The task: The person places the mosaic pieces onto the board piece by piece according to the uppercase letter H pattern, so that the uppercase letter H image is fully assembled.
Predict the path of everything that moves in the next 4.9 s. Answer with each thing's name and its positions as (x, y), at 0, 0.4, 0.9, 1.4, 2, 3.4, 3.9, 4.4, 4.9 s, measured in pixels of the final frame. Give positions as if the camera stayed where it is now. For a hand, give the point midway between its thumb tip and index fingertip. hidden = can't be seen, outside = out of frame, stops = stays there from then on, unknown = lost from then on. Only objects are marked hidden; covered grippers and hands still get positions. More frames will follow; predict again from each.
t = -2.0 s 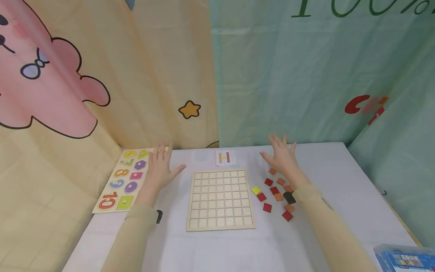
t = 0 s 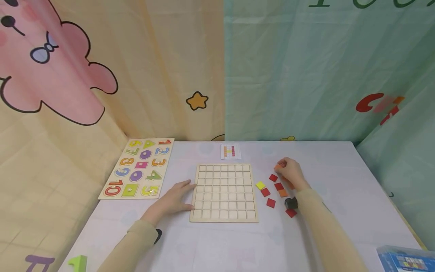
orange square tile: (277, 168) (268, 164) (221, 172) (209, 173) stops
right hand: (277, 167) (266, 166) (218, 172) (207, 173) (208, 173) (292, 180) (291, 185) (291, 186) (294, 189)

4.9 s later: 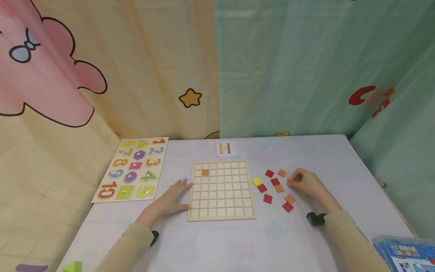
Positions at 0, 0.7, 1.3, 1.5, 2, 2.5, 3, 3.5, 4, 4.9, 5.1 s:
orange square tile: (290, 181) (234, 171) (205, 176) stops
right hand: (290, 184) (232, 171) (201, 176) (201, 178) (204, 180) (212, 177) (265, 168) (284, 169) (283, 172) (283, 175) (283, 176)

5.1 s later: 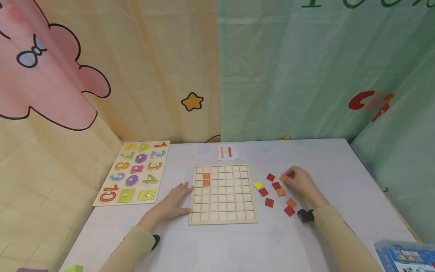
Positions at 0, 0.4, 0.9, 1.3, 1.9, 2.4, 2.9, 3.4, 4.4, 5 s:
orange square tile: (283, 178) (284, 177) (263, 177) (225, 185) (206, 187) stops
right hand: (284, 179) (284, 179) (262, 178) (223, 186) (203, 187) (203, 190) (204, 190) (207, 189) (285, 193) (290, 201)

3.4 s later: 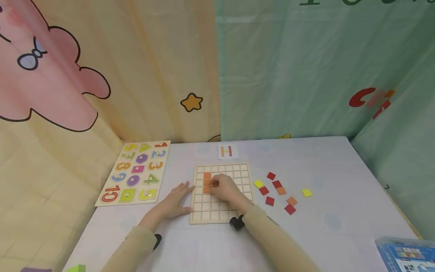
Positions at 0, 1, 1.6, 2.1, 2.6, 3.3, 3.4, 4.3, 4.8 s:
orange square tile: (292, 201) (292, 201) (291, 201) (291, 201) (294, 202) (282, 193) (276, 190) (208, 191) (205, 197)
right hand: (208, 189) (285, 192) (290, 200) (290, 202) (294, 205) (281, 196) (274, 193) (208, 193) (203, 197)

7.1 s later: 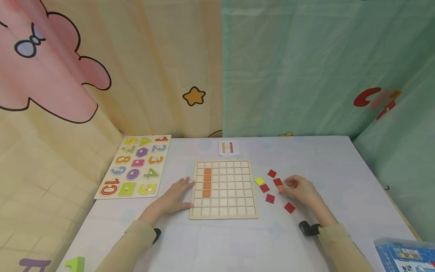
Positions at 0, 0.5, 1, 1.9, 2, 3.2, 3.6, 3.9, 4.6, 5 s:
orange square tile: (281, 188) (281, 187) (282, 189) (259, 183) (247, 184) (205, 203) stops
right hand: (282, 188) (282, 190) (284, 192) (256, 184) (245, 185) (204, 203) (205, 202) (218, 192) (258, 175) (261, 179)

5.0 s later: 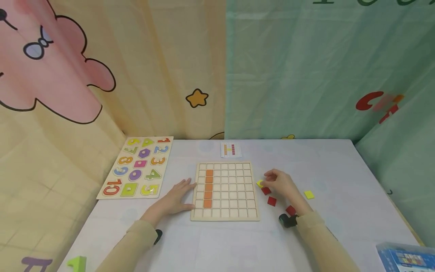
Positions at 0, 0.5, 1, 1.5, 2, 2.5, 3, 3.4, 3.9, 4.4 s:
yellow square tile: (260, 184) (260, 183) (260, 183) (260, 181) (237, 180) (218, 184) stops
right hand: (262, 181) (261, 183) (259, 185) (258, 183) (235, 183) (215, 186) (214, 187) (214, 187) (237, 179) (301, 184)

